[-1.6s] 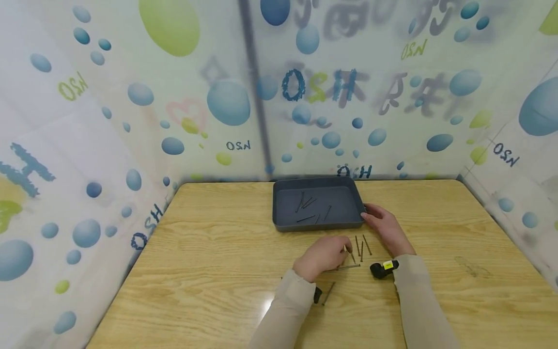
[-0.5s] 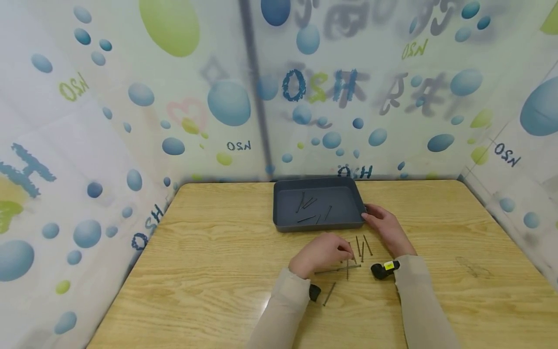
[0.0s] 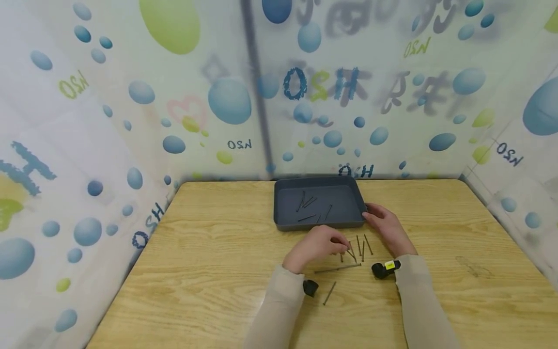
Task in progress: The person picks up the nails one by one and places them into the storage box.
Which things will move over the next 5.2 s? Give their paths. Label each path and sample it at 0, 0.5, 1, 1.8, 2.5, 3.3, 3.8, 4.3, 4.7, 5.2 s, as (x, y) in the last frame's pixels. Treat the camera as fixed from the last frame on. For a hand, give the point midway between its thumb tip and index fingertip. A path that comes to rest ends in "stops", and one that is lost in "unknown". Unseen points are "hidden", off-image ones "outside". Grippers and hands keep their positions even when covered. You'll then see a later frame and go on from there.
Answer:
dark metal nail: (345, 254) hidden hidden hidden hidden hidden hidden hidden hidden (298, 203)
left hand: (343, 249) (313, 221) (301, 214) (287, 206) (296, 212) (298, 217) (298, 221) (299, 221) (305, 209) (326, 215)

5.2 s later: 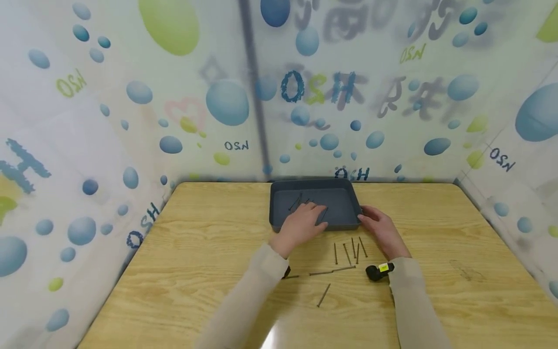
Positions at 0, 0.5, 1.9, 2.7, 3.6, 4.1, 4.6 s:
dark metal nail: (344, 269) (344, 269) (344, 269) (353, 267) (356, 275) (357, 279) (357, 271)
left hand: (322, 217) (334, 231) (340, 261) (348, 265) (351, 271) stops

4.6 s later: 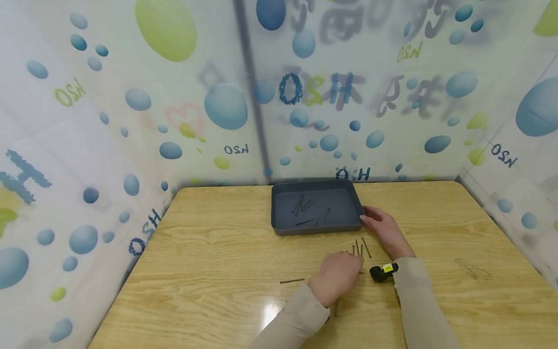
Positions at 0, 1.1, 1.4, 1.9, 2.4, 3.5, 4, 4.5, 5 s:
dark metal nail: (360, 272) (340, 256) (334, 252) (314, 234) (295, 226) hidden hidden hidden hidden
left hand: (354, 272) (343, 255) (335, 248) (309, 229) (292, 222) (314, 223) (318, 223) stops

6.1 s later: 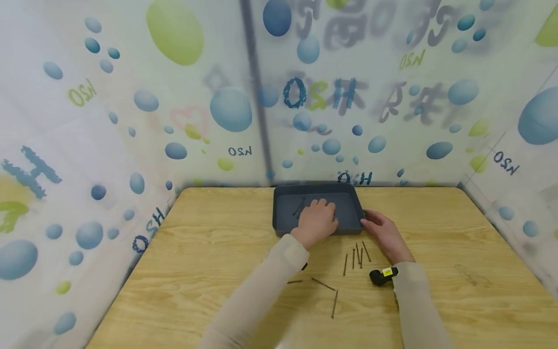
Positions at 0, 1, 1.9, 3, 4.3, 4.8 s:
left hand: (330, 219) (343, 261) (356, 272) (352, 276) (347, 272) (343, 265)

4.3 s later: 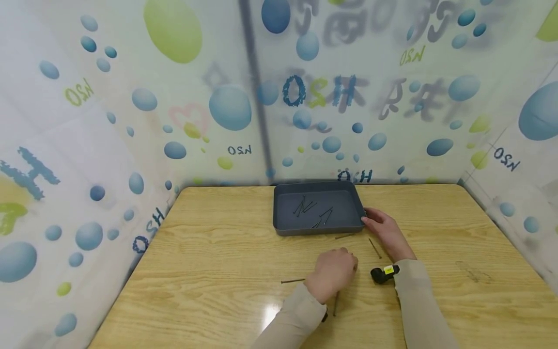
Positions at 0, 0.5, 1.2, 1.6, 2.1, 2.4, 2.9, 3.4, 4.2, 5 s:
left hand: (348, 271) (344, 264) (333, 234) (320, 225) (299, 208) (291, 207) (286, 215) (291, 219) (296, 224) (314, 213)

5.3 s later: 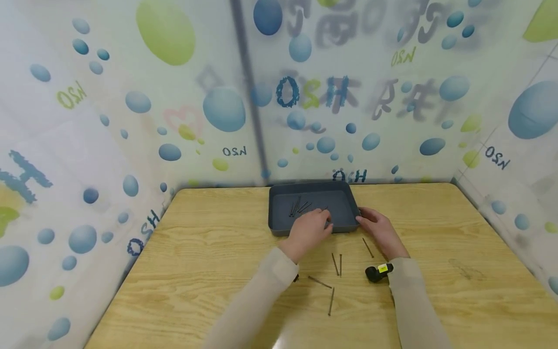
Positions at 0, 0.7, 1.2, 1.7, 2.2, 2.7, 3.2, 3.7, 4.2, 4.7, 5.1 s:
dark metal nail: hidden hidden hidden hidden (337, 240) (329, 246) (328, 251) stops
left hand: (326, 226) (338, 251) (339, 243) (337, 248) (330, 247) (318, 248) (310, 249) (313, 256) stops

